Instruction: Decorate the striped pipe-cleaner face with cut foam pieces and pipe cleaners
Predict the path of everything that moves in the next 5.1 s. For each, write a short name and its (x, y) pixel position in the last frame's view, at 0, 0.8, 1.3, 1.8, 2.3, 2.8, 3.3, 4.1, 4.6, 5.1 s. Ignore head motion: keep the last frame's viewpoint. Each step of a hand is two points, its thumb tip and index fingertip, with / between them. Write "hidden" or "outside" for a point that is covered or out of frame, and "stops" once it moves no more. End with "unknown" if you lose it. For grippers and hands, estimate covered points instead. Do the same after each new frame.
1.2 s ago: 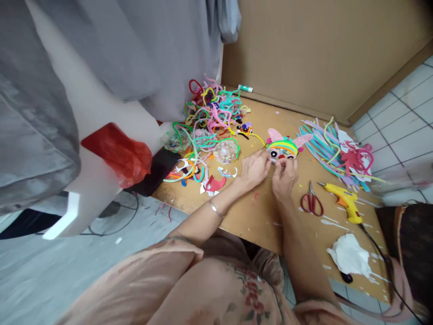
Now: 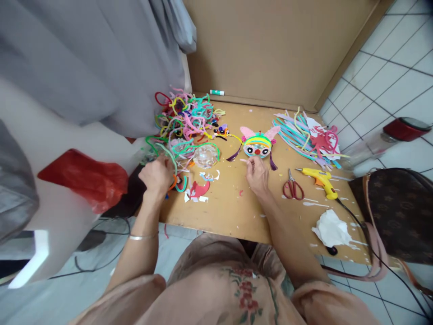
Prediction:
green pipe cleaner: (203, 144) (203, 144) (203, 144) (203, 144) (203, 144) (202, 143) (194, 149) (248, 156) (257, 156) (255, 158)
small orange pipe cleaner piece: hidden (203, 143) (250, 156) hidden hidden hidden hidden hidden hidden hidden
left hand: (168, 160)/(166, 161) (204, 146)/(199, 141) (250, 153)/(244, 159) unknown
right hand: (250, 162)/(248, 165) (221, 167)/(222, 154) (244, 157)/(246, 155) (240, 161)/(243, 159) (242, 161)/(244, 161) (242, 162)/(243, 162) (241, 163)/(241, 163) (259, 150)/(256, 161) (280, 143)/(272, 163) unknown

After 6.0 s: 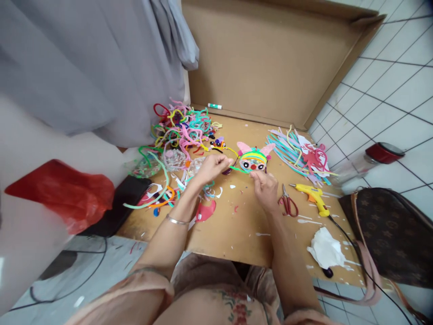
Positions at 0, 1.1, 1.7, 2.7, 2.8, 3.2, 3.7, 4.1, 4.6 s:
green pipe cleaner: (239, 170) (249, 165) (252, 160) (251, 159) (250, 159) (250, 158) (251, 159) stops
left hand: (230, 160)/(219, 168) (242, 169)/(243, 169) (242, 161)/(245, 161) (240, 161)/(244, 159) (239, 161)/(243, 159) (239, 161)/(242, 160) (239, 161)/(241, 160) (240, 161)/(242, 159) (242, 161)/(245, 161)
right hand: (254, 173)/(249, 179) (260, 172)/(256, 170) (267, 164)/(261, 165) (266, 164)/(260, 163) (265, 164)/(260, 162) (266, 163)/(260, 162) (266, 163)/(262, 162) stops

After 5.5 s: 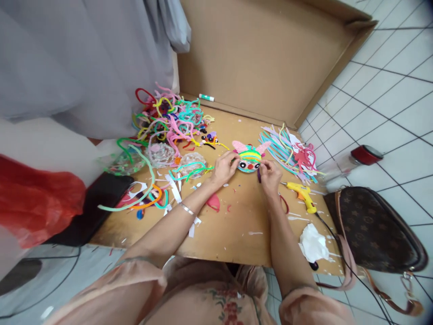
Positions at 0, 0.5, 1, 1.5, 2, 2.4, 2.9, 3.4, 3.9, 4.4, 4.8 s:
green pipe cleaner: (248, 160) (248, 159) (252, 158) (257, 150) (199, 122) (197, 125) (189, 154) (219, 169) (229, 173) (226, 180) (227, 184)
left hand: (238, 160)/(240, 161) (238, 159)/(239, 161) (242, 157)/(241, 159) (237, 143)/(233, 151) (200, 128)/(205, 139) (194, 130)/(194, 141) (168, 124)/(174, 135) (211, 155)/(211, 158) (227, 171)/(226, 174) (230, 182)/(228, 186) (233, 186)/(233, 188)
right hand: (262, 164)/(259, 164) (264, 164)/(260, 164) (271, 163)/(269, 164) (290, 160)/(290, 162) (224, 173)/(219, 171) (216, 176)/(217, 186) (222, 178)/(221, 184) (226, 176)/(224, 181) (227, 175)/(227, 175) (237, 186)/(236, 189) (278, 202)/(278, 201)

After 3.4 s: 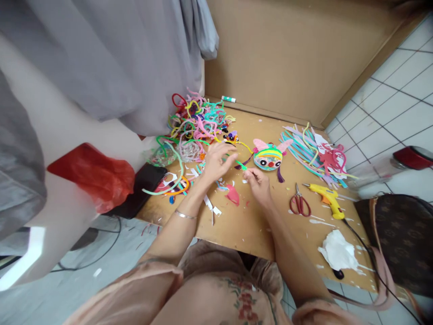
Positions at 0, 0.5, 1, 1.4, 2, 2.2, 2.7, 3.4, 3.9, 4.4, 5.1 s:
red-handled scissors: (299, 202) (299, 202) (299, 202) (298, 201) (280, 235) (270, 226) (284, 238) (293, 222) (303, 223) stops
green pipe cleaner: (239, 165) (249, 170) (246, 177) (247, 180) (252, 188) (255, 194) (259, 206) (258, 194) (255, 188) (270, 156) (268, 158)
left hand: (234, 152)/(232, 155) (247, 167)/(247, 171) (250, 178)/(247, 182) (252, 182)/(252, 185) (259, 190)/(260, 192) (262, 196)/(261, 199) (260, 208)/(261, 210) (260, 197)/(259, 199) (259, 190)/(257, 194) (266, 155)/(262, 158) (260, 157)/(259, 159)
right hand: (247, 172)/(244, 177) (247, 171)/(247, 172) (256, 183)/(256, 186) (299, 203)/(298, 203) (275, 226)/(265, 224) (267, 214)/(261, 222) (277, 224)/(274, 237) (297, 226)/(296, 221) (274, 194)/(269, 197) (285, 159)/(278, 161) (284, 160)/(278, 161)

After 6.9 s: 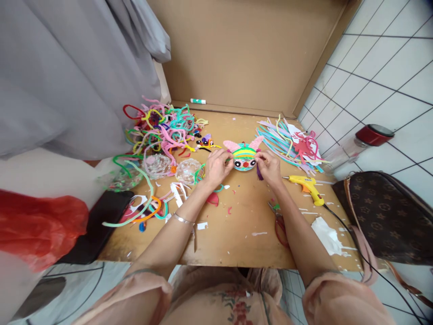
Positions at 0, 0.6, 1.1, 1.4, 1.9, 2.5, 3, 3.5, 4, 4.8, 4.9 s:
red-handled scissors: (279, 225) (279, 225) (279, 225) (279, 225) (279, 225) (279, 225) (279, 225) (279, 225) (279, 225) (272, 231) (264, 237)
green pipe cleaner: (242, 157) (242, 157) (242, 158) (242, 157) (242, 155) (242, 156) (242, 157) (243, 157) (243, 156) (236, 173) (236, 172)
left hand: (231, 160)/(233, 161) (230, 160)/(232, 161) (231, 160)/(233, 161) (232, 159)/(233, 161) (230, 156)/(231, 160) (230, 157)/(231, 159) (231, 158)/(233, 160) (231, 159)/(233, 160) (231, 157)/(232, 159) (225, 179)/(225, 179) (226, 179)/(225, 179)
right hand: (256, 157)/(254, 160) (256, 157)/(254, 160) (255, 156)/(253, 159) (255, 155)/(254, 159) (260, 154)/(257, 158) (257, 156)/(255, 159) (257, 157)/(256, 159) (256, 156)/(255, 160) (257, 155)/(256, 159) (272, 231)/(268, 216) (260, 230)/(258, 213)

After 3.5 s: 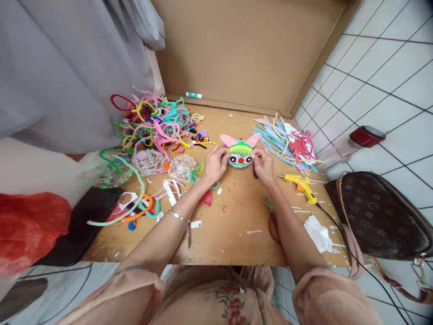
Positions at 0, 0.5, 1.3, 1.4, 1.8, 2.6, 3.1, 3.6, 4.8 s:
red-handled scissors: (273, 223) (273, 223) (267, 223) (261, 227) (239, 215) (240, 214) (239, 216) (244, 229) (226, 223)
green pipe cleaner: (239, 154) (239, 154) (232, 171) (232, 169) (232, 173) (241, 194) (244, 195) (243, 205) hidden
left hand: (227, 156)/(229, 157) (227, 155)/(228, 156) (220, 176)/(220, 177) (221, 177)/(220, 177) (225, 182)/(224, 181) (232, 194)/(233, 195) (234, 198)/(234, 200) (235, 204)/(235, 204) (240, 186)/(244, 185)
right hand: (252, 154)/(251, 158) (253, 153)/(252, 157) (266, 230)/(263, 215) (255, 228)/(253, 211) (225, 212)/(233, 203) (228, 210)/(234, 209) (229, 211)/(235, 214) (230, 219)/(236, 219) (237, 209)/(231, 204)

